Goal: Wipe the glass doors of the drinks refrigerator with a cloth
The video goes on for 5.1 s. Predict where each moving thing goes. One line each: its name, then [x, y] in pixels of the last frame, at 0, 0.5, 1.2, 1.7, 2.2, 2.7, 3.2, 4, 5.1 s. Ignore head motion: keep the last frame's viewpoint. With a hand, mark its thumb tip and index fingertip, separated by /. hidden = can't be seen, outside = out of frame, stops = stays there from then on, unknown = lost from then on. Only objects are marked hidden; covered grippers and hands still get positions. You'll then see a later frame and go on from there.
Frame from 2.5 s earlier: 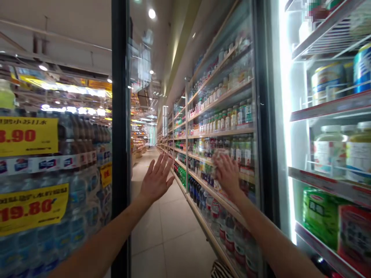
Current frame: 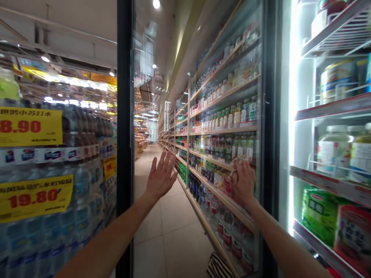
small pale crumpled cloth: [241, 164] [233, 150] [225, 143] [202, 149] [254, 149] [205, 153] [204, 157] [212, 167] [193, 189]
right hand: [236, 172]/[236, 161] [228, 157]/[232, 146] [218, 152]/[219, 141] [202, 158]/[199, 149] [246, 152]/[251, 144] [206, 164]/[199, 156] [207, 167]/[200, 158] [211, 180]/[206, 171] [196, 200]/[188, 191]

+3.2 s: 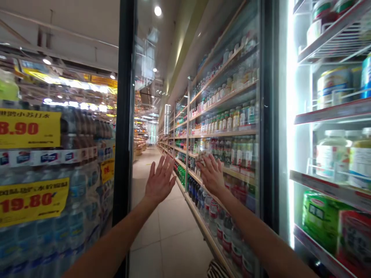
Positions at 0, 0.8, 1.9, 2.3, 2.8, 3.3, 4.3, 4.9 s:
small pale crumpled cloth: [203, 161] [211, 171] [192, 193] [249, 196] [214, 202] [189, 215] [230, 215] [168, 183]
left hand: [175, 176]/[175, 160] [176, 177]/[175, 161] [177, 197]/[175, 182] [176, 206]/[175, 190] [169, 224]/[172, 207] [167, 228]/[172, 210] [165, 238]/[170, 217] [131, 248]/[138, 225]
right hand: [206, 170]/[200, 161] [210, 184]/[206, 174] [195, 205]/[187, 195] [239, 200]/[243, 189] [212, 215]/[207, 202] [192, 227]/[183, 216] [223, 226]/[220, 211] [169, 201]/[160, 191]

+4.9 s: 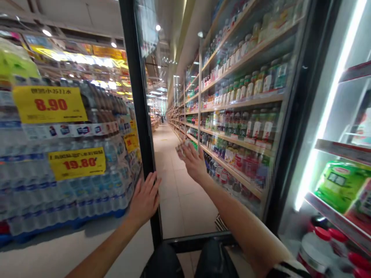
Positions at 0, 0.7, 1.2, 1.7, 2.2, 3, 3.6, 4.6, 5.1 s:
small pale crumpled cloth: [184, 150] [159, 163] [160, 122] [205, 101] [250, 109] [218, 115] [259, 117] [236, 138] [222, 147]
left hand: [159, 194]/[162, 180] [149, 191]/[151, 177] [157, 162]/[159, 147] [174, 133]/[173, 118] [188, 129]/[185, 115] [187, 129]/[184, 114] [187, 129]/[184, 113] [193, 149]/[194, 137] [198, 152]/[194, 137]
right hand: [186, 164]/[178, 156] [166, 172]/[156, 167] [163, 133]/[151, 125] [199, 112]/[194, 100] [239, 117]/[242, 105] [219, 126]/[215, 116] [248, 124]/[251, 113] [232, 148]/[228, 139] [223, 157]/[217, 149]

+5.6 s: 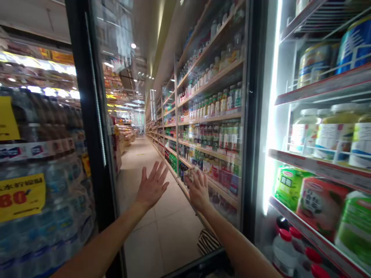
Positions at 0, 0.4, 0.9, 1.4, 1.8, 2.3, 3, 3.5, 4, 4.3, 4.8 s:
small pale crumpled cloth: [192, 175] [230, 175] [216, 184] [182, 200] [218, 189] [230, 171] [228, 151] [231, 146] [199, 142] [225, 127] [219, 121]
left hand: [168, 181]/[168, 168] [169, 188]/[170, 174] [170, 190]/[170, 175] [168, 203]/[171, 189] [164, 209]/[169, 196] [159, 211]/[167, 199] [150, 176]/[147, 160] [151, 177]/[148, 161] [144, 158]/[140, 142] [144, 155]/[137, 138] [144, 156]/[137, 139]
right hand: [193, 185]/[188, 175] [221, 183]/[223, 171] [213, 195]/[209, 184] [185, 212]/[175, 204] [209, 199]/[210, 185] [220, 176]/[223, 165] [219, 156]/[222, 146] [221, 151]/[223, 141] [200, 151]/[195, 142] [216, 133]/[219, 124] [211, 128]/[211, 118]

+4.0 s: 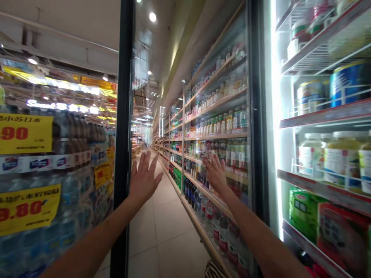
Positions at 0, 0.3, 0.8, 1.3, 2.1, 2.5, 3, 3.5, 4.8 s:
small pale crumpled cloth: [209, 159] [233, 147] [227, 140] [173, 140] [144, 135] [138, 138] [143, 148] [140, 213] [179, 206]
left hand: [160, 173]/[157, 159] [160, 171]/[155, 155] [159, 171]/[155, 155] [159, 171]/[156, 155] [142, 181]/[143, 166] [120, 181]/[118, 163] [119, 190]/[118, 171] [130, 204]/[131, 186] [156, 207]/[152, 186]
right hand: [210, 169]/[205, 159] [226, 151]/[227, 143] [220, 147]/[220, 138] [177, 149]/[167, 141] [152, 144]/[139, 135] [143, 150]/[132, 141] [147, 166]/[135, 159] [151, 221]/[138, 220] [185, 214]/[174, 208]

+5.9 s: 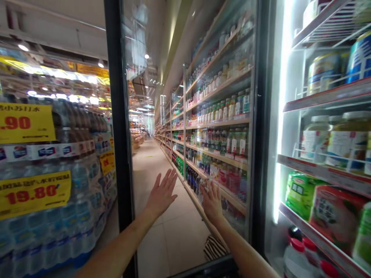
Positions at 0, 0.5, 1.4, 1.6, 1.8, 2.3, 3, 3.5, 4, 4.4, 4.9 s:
small pale crumpled cloth: [207, 188] [236, 166] [194, 187] [219, 180] [225, 182] [227, 183] [219, 166] [224, 160] [198, 157] [198, 147] [225, 137]
left hand: [177, 192]/[178, 175] [177, 192]/[178, 175] [176, 196]/[178, 180] [176, 198]/[178, 181] [175, 200]/[177, 183] [172, 203]/[175, 187] [172, 193]/[173, 175] [172, 193]/[172, 175] [173, 179]/[171, 160] [172, 171]/[168, 153] [173, 166]/[168, 148]
right hand: [205, 196]/[199, 185] [227, 172]/[228, 161] [197, 198]/[188, 188] [215, 192]/[213, 180] [216, 193]/[217, 180] [220, 194]/[219, 182] [211, 177]/[210, 165] [219, 169]/[217, 158] [202, 165]/[194, 157] [198, 157]/[192, 147] [217, 146]/[216, 136]

